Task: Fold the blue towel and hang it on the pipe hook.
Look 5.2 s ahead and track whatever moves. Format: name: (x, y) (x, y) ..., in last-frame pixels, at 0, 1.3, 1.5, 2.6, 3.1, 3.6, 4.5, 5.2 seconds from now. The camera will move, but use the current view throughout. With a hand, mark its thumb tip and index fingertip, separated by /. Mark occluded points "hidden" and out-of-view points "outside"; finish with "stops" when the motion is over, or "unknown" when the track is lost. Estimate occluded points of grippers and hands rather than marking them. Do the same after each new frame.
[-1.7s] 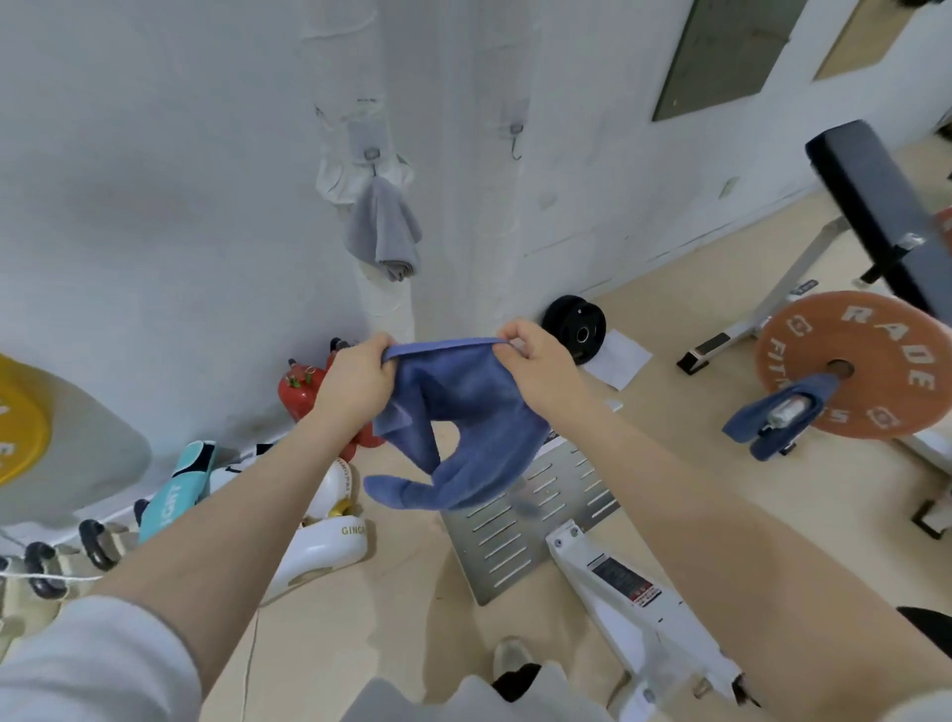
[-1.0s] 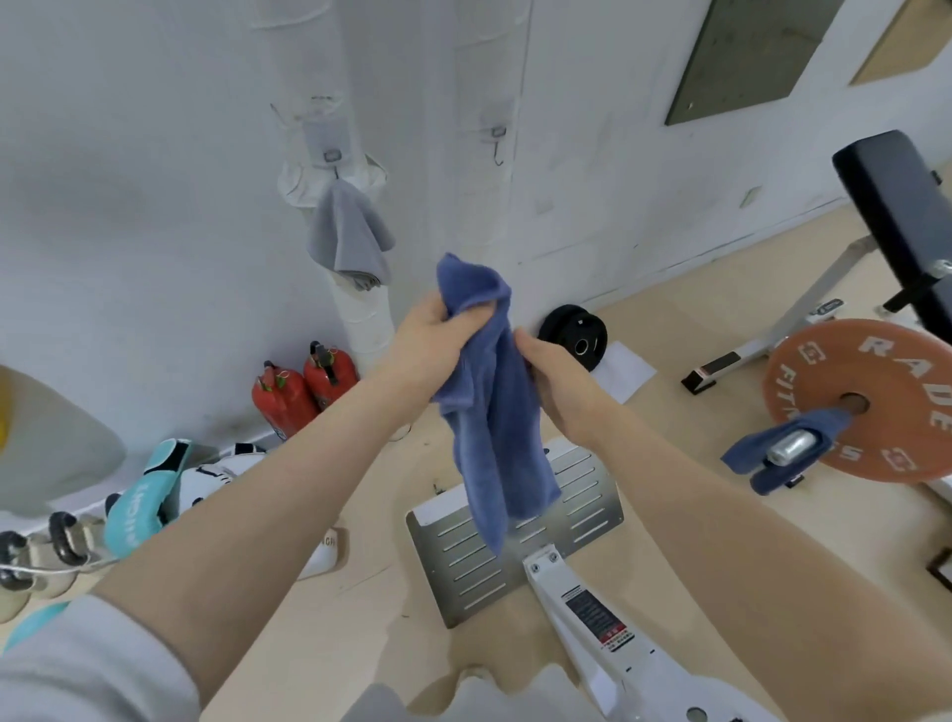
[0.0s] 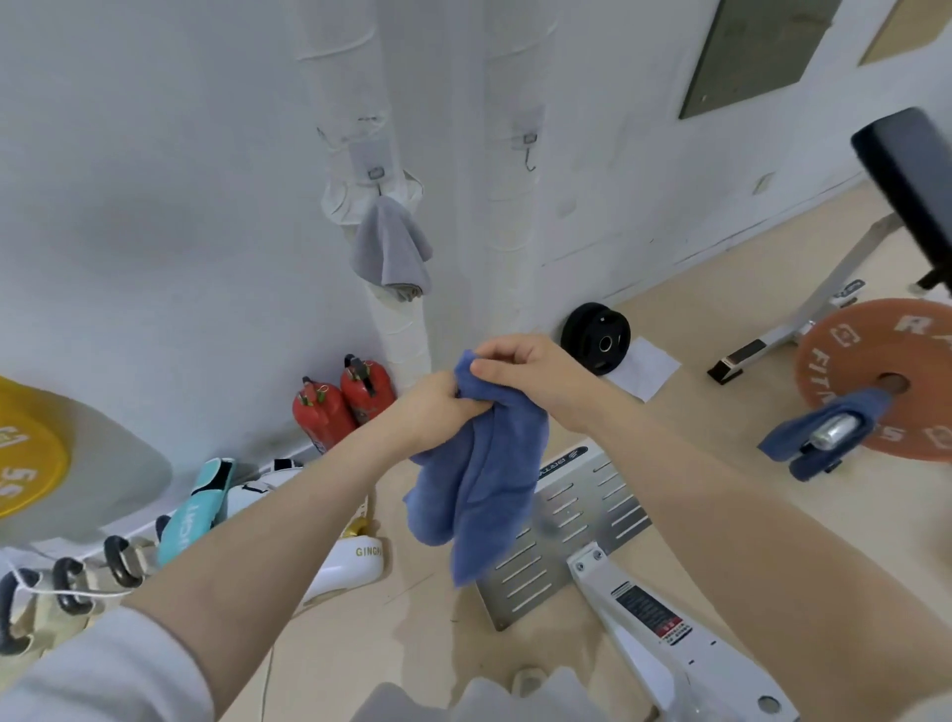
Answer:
blue towel: (482, 469) (380, 558) (387, 564) (461, 442) (467, 475) (468, 478) (466, 483) (396, 471)
left hand: (492, 387)/(495, 396) (353, 448)/(364, 408) (390, 450)/(404, 412) (420, 343)/(436, 345) (442, 362)/(465, 361) (443, 375)/(467, 378) (455, 386)/(480, 373) (356, 342)/(378, 346)
right hand: (468, 366)/(462, 372) (409, 435)/(404, 440) (373, 448)/(366, 451) (494, 361)/(503, 388) (460, 382)/(446, 382) (448, 376)/(455, 380) (442, 366)/(476, 348) (402, 422)/(399, 413)

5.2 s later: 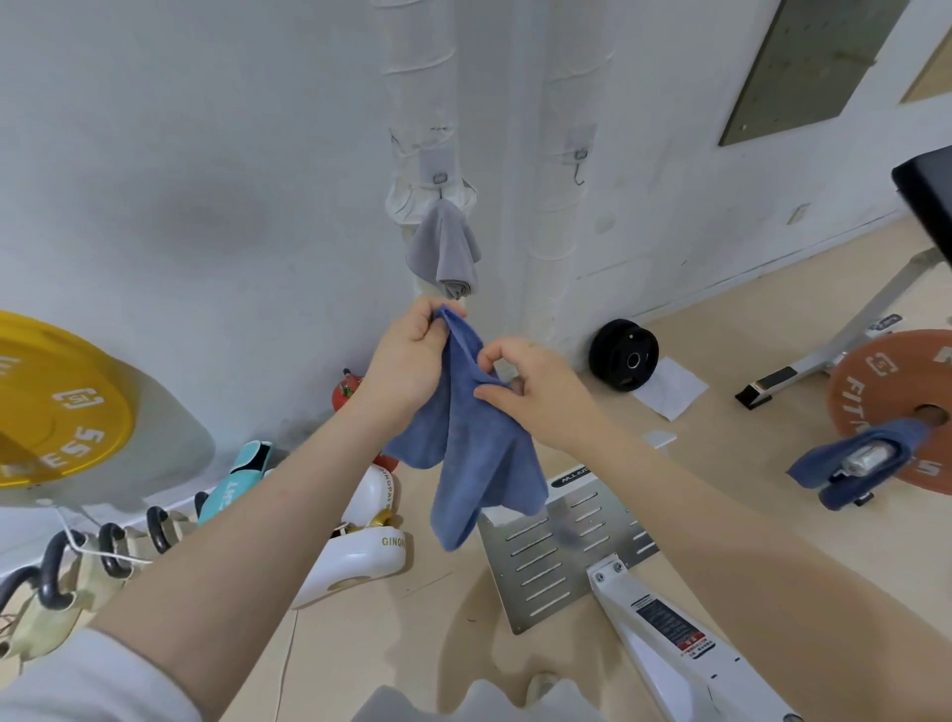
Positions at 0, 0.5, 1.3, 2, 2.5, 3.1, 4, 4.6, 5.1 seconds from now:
blue towel: (470, 429) (426, 470) (373, 526) (461, 432) (533, 403) (587, 394) (662, 402) (689, 412) (639, 390)
left hand: (441, 312)/(464, 315) (360, 351)/(381, 357) (376, 424)/(363, 442) (405, 365)/(420, 348) (454, 315)/(460, 343) (592, 312)/(598, 307) (646, 320)/(661, 310) (656, 336)/(661, 324) (606, 320)/(621, 314)
right hand: (476, 386)/(477, 377) (443, 441)/(447, 443) (385, 427)/(399, 427) (558, 355)/(592, 371) (649, 305)/(643, 305) (620, 355)/(602, 335) (638, 294)/(655, 312) (646, 304)/(690, 328) (683, 386)/(714, 377)

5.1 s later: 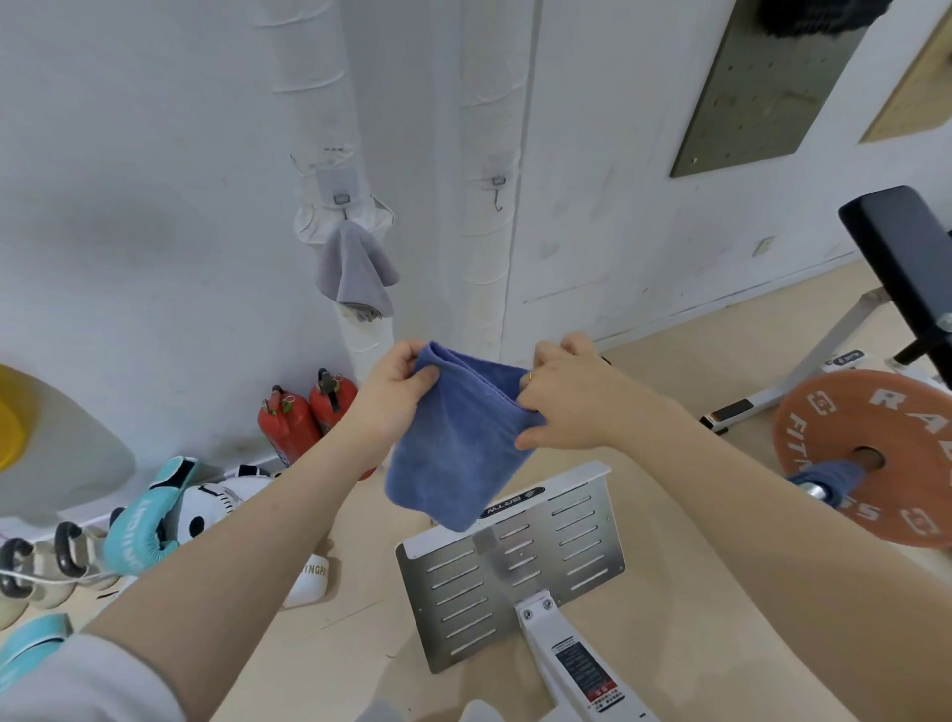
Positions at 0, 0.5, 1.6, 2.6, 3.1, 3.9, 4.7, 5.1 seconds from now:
blue towel: (461, 435) (449, 430) (441, 423) (466, 416) (457, 437) (469, 366) (490, 358) (480, 359)
left hand: (435, 357)/(447, 352) (409, 349)/(426, 338) (401, 324)/(415, 336) (340, 315)/(433, 338) (428, 359)/(443, 370) (412, 318)/(412, 319) (455, 361)/(460, 315) (436, 389)/(436, 300)
right hand: (508, 432)/(544, 424) (502, 404)/(544, 402) (522, 377)/(515, 380) (508, 355)/(479, 362) (517, 369)/(493, 396) (523, 329)/(522, 280) (555, 284)/(517, 311) (517, 359)/(521, 315)

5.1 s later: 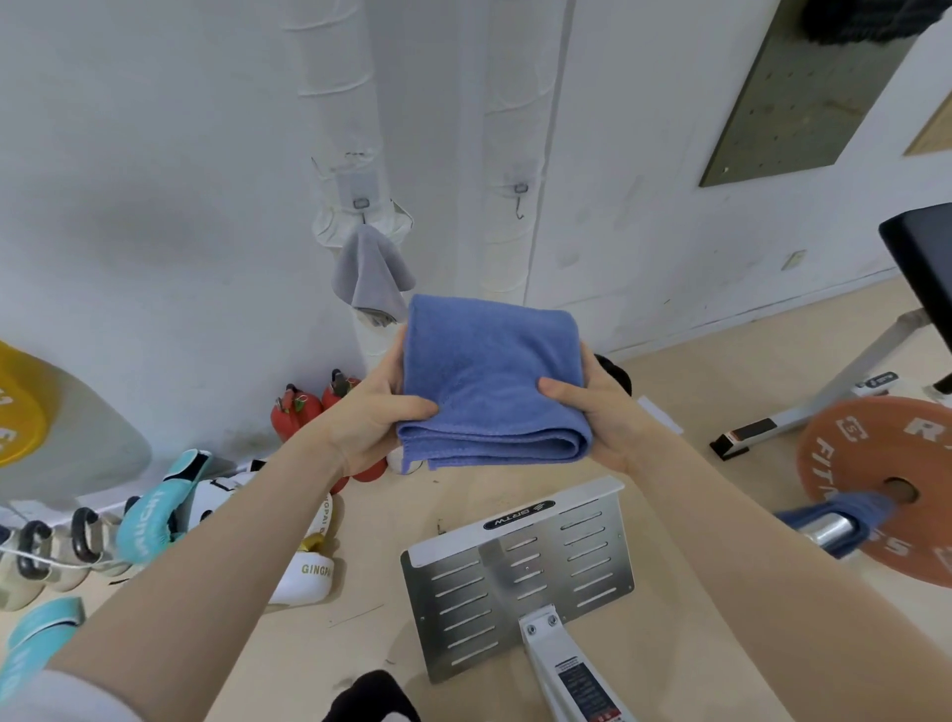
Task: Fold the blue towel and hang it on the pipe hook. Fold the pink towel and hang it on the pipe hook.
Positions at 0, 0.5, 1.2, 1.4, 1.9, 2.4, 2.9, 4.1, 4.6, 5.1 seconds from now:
blue towel: (492, 380) (536, 363) (467, 265) (469, 261) (505, 271) (521, 241) (517, 258) stops
left hand: (444, 411)/(448, 317) (488, 373)/(519, 288) (447, 212)/(453, 172) (449, 214)/(463, 180) (492, 234)/(504, 228) (509, 213)/(506, 219) (509, 237)/(502, 233) (494, 563)/(503, 564) outside outside
right hand: (531, 382)/(537, 334) (561, 282)/(547, 294) (501, 250)/(481, 275) (483, 257)/(484, 269) (488, 232)/(493, 230) (536, 205)/(529, 201) (532, 236)/(526, 235) (607, 611)/(598, 628) outside outside

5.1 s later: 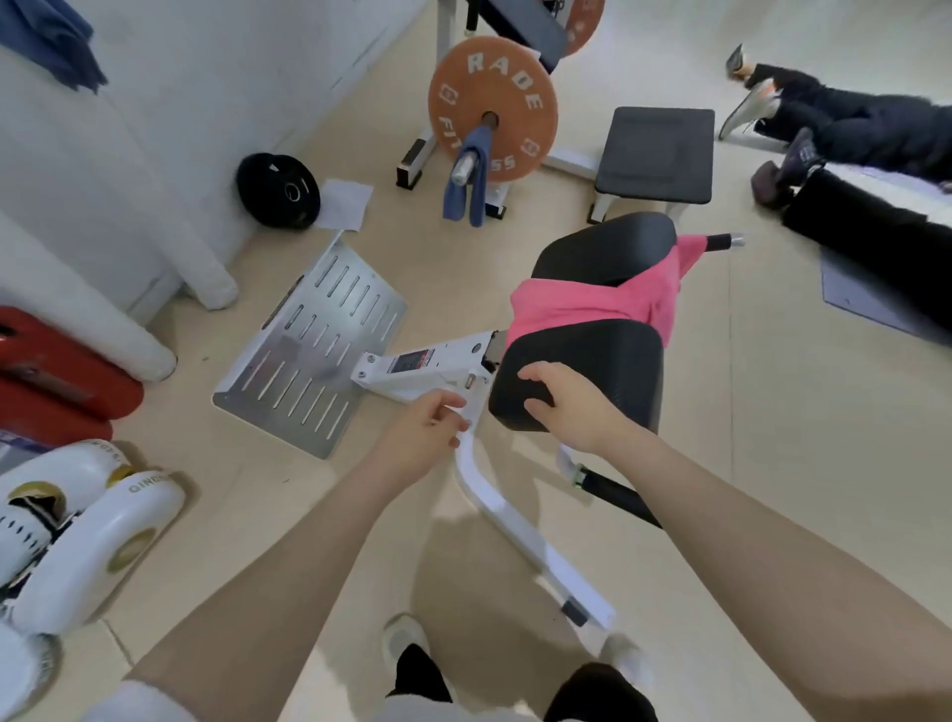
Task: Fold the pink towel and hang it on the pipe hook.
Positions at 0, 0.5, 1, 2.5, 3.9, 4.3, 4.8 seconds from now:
pink towel: (592, 302) (592, 302) (593, 321) (673, 484) (775, 259) (787, 209) (738, 122)
left hand: (453, 415)/(466, 405) (665, 394)/(605, 364) (651, 399)/(598, 354) (914, 536)/(903, 545) outside/(950, 186) (931, 112)/(899, 105) (809, 36)/(801, 55)
right hand: (528, 400)/(520, 371) (685, 323)/(660, 323) (671, 274)/(656, 281) (933, 323)/(921, 329) outside/(932, 131) outside outside

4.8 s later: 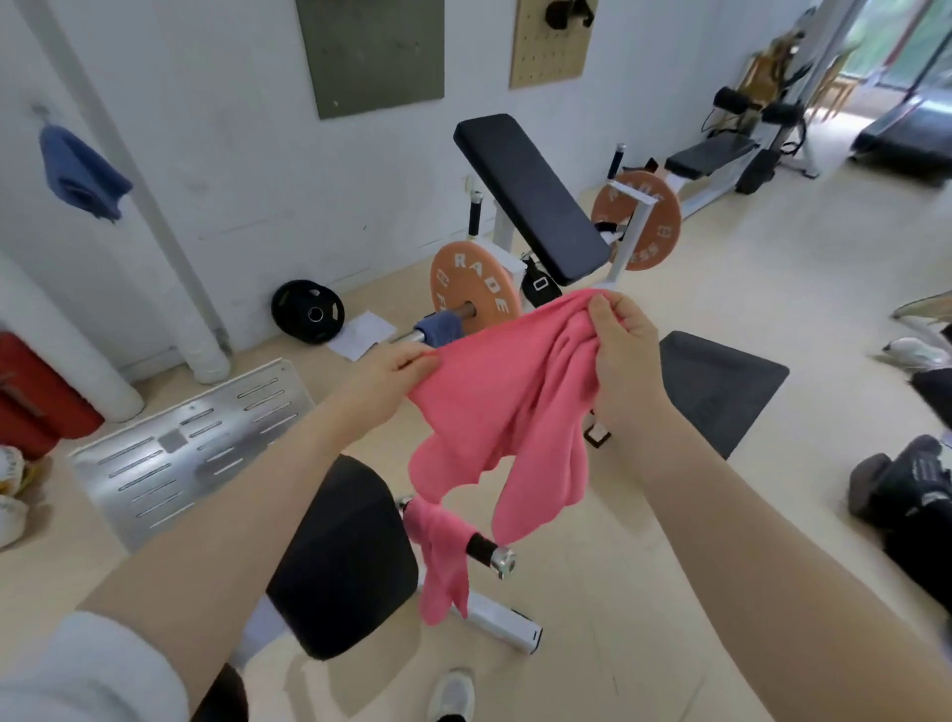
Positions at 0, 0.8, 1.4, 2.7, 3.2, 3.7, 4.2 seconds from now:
pink towel: (513, 409) (601, 349) (701, 325) (561, 223) (522, 223) (460, 173) (429, 178)
left hand: (438, 353)/(445, 371) (578, 280)/(584, 291) (662, 291)/(663, 278) (540, 159)/(558, 160) (481, 180)/(489, 171) (387, 140)/(401, 126) (422, 160)/(402, 158)
right hand: (592, 299)/(574, 301) (604, 279)/(602, 280) (721, 269)/(719, 253) (540, 170)/(555, 170) (502, 196)/(502, 200) (462, 173)/(467, 170) (435, 126)/(422, 133)

